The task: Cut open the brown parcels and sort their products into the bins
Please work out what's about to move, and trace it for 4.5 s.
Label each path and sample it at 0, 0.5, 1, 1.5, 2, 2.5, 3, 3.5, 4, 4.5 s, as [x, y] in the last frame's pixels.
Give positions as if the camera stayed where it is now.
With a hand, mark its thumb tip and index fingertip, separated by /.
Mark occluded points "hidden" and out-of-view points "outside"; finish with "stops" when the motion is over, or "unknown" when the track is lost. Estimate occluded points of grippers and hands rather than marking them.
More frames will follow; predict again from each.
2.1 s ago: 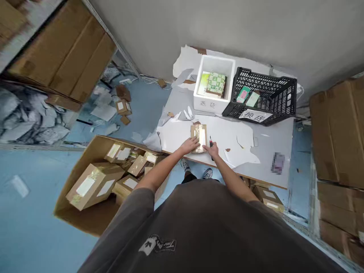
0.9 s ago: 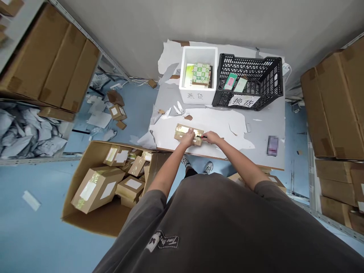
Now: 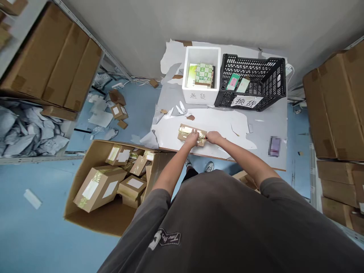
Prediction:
small brown cardboard parcel: [192, 136] [193, 136] [193, 136] [193, 135] [192, 135] [192, 138] [192, 139] [192, 138] [192, 136] [185, 137]
red and black utility knife: [207, 137] [210, 140] [218, 149] [219, 151] [212, 143] [213, 140] [228, 140] stops
left hand: [196, 148]/[199, 137] [197, 148]/[200, 136] [196, 147]/[199, 138] [199, 140]/[200, 129] [199, 136]/[201, 130] [199, 138]/[201, 132] [197, 138]/[199, 132] [199, 138]/[198, 131] [185, 131]/[185, 126] [185, 142]/[186, 140]
right hand: [206, 140]/[207, 140] [209, 143]/[210, 143] [205, 144]/[210, 147] [210, 147]/[214, 149] [209, 143]/[210, 143] [210, 141]/[211, 140] [224, 135]/[227, 138] [230, 136]/[231, 136] [201, 135]/[206, 131] [192, 128]/[200, 122]

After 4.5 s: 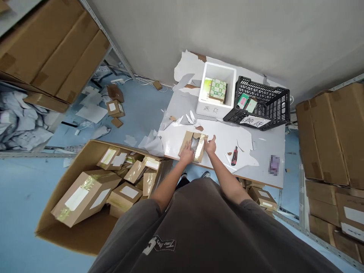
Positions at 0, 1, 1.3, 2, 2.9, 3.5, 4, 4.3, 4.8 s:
small brown cardboard parcel: [193, 147] [198, 148] [196, 148] [190, 146] [192, 148] [191, 148] [194, 148] [191, 145] [179, 141]
white foam wrapping sheet: [195, 143] [195, 143] [194, 150] [185, 148] [185, 148] [186, 150] [190, 149] [192, 146] [221, 141]
left hand: [193, 153]/[195, 151] [199, 166]/[200, 164] [195, 162]/[197, 162] [189, 163]/[191, 161] [194, 163]/[193, 162] [194, 160]/[192, 160] [193, 162]/[189, 160] [188, 160]/[184, 152] [180, 156]/[177, 155]
right hand: [202, 139]/[210, 134] [207, 149]/[205, 146] [196, 151]/[197, 141] [188, 149]/[187, 137] [190, 151]/[185, 145] [190, 148]/[185, 147] [194, 146]/[191, 147] [200, 144]/[194, 142] [220, 141]/[220, 140]

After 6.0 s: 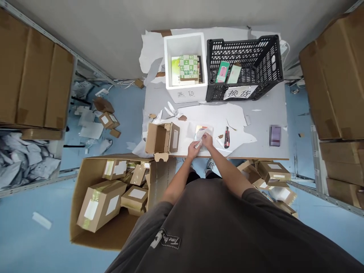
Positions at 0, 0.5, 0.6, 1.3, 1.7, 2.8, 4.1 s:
blue illustrated book: [204, 135] [203, 138] [202, 138] [205, 132] [204, 122] [199, 119] [193, 116]
white foam wrapping sheet: [202, 138] [218, 140] [215, 138] [209, 142] stops
left hand: [200, 144]/[200, 142] [198, 143]/[195, 138] [198, 141]/[195, 138] [198, 140]/[196, 136] [190, 136]/[187, 124] [191, 147]/[191, 124] [174, 137]/[173, 111]
right hand: [202, 137]/[203, 137] [234, 136]/[234, 136] [220, 137]/[220, 137] [209, 138]/[214, 135] [210, 139]/[212, 124] [213, 138]/[211, 128] [198, 134]/[202, 121]

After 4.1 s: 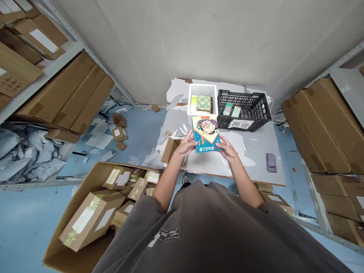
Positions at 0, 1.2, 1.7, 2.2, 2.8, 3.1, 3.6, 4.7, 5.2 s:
small brown cardboard parcel: [172, 151] [172, 151] [172, 151] [172, 151] [172, 151] [172, 151] [176, 152] [191, 158] [213, 156]
blue illustrated book: [206, 134] [202, 99] stops
white foam wrapping sheet: [210, 162] [210, 162] [210, 162] [215, 160] [216, 162] [215, 159] [190, 151] [191, 159] [211, 157]
left hand: [198, 143]/[197, 127] [194, 106]/[189, 101] [204, 140]/[201, 131] [202, 164]/[202, 160] [202, 168]/[203, 165] [207, 161]/[209, 158] [174, 156]/[170, 145] [176, 168]/[178, 166] [204, 169]/[206, 169]
right hand: [215, 144]/[216, 137] [220, 100]/[223, 97] [224, 144]/[228, 139] [230, 169]/[236, 167] [235, 172]/[234, 172] [224, 161]/[224, 162] [186, 143]/[187, 142] [187, 172]/[190, 157] [214, 174]/[219, 163]

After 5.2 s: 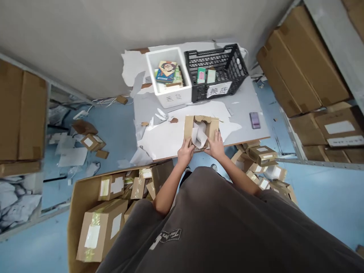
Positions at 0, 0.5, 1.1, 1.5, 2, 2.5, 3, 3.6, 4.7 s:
small brown cardboard parcel: [201, 133] [291, 150] [243, 165] [243, 165] hidden hidden hidden hidden hidden
white foam wrapping sheet: [200, 134] [288, 149] [244, 168] [244, 168] hidden hidden hidden hidden hidden
large brown taped parcel: [101, 230] [101, 230] [101, 230] [101, 230] [101, 230] [110, 224] [124, 212] [123, 214] [118, 178]
left hand: [193, 150]/[196, 149] [291, 159]/[292, 161] [276, 152]/[282, 143] [206, 151]/[201, 141] [131, 227]/[115, 228] [120, 242]/[92, 251] [120, 230]/[98, 228] [120, 230]/[100, 225] [121, 216]/[92, 193]
right hand: [205, 151]/[208, 139] [299, 168]/[315, 163] [302, 160]/[315, 153] [240, 136]/[241, 122] [142, 195]/[125, 186] [115, 223]/[86, 229] [127, 211]/[105, 215] [125, 211]/[101, 220] [139, 193]/[98, 186]

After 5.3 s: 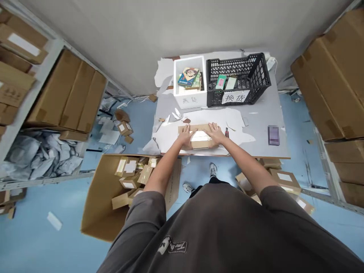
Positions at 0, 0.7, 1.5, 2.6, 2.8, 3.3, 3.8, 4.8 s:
large brown taped parcel: [200, 136] [183, 128] [189, 128] [193, 126] [191, 129] [192, 125] [192, 128] [193, 122]
left hand: [192, 151]/[194, 128] [193, 144]/[181, 134] [181, 148]/[181, 135] [183, 133]/[177, 121] [185, 141]/[177, 126] [186, 139]/[184, 128] [182, 135]/[176, 123] [186, 141]/[185, 130]
right hand: [207, 150]/[201, 129] [196, 141]/[193, 126] [194, 147]/[190, 135] [195, 141]/[195, 127] [194, 144]/[195, 127] [195, 138]/[195, 123] [196, 133]/[197, 120] [199, 139]/[198, 126]

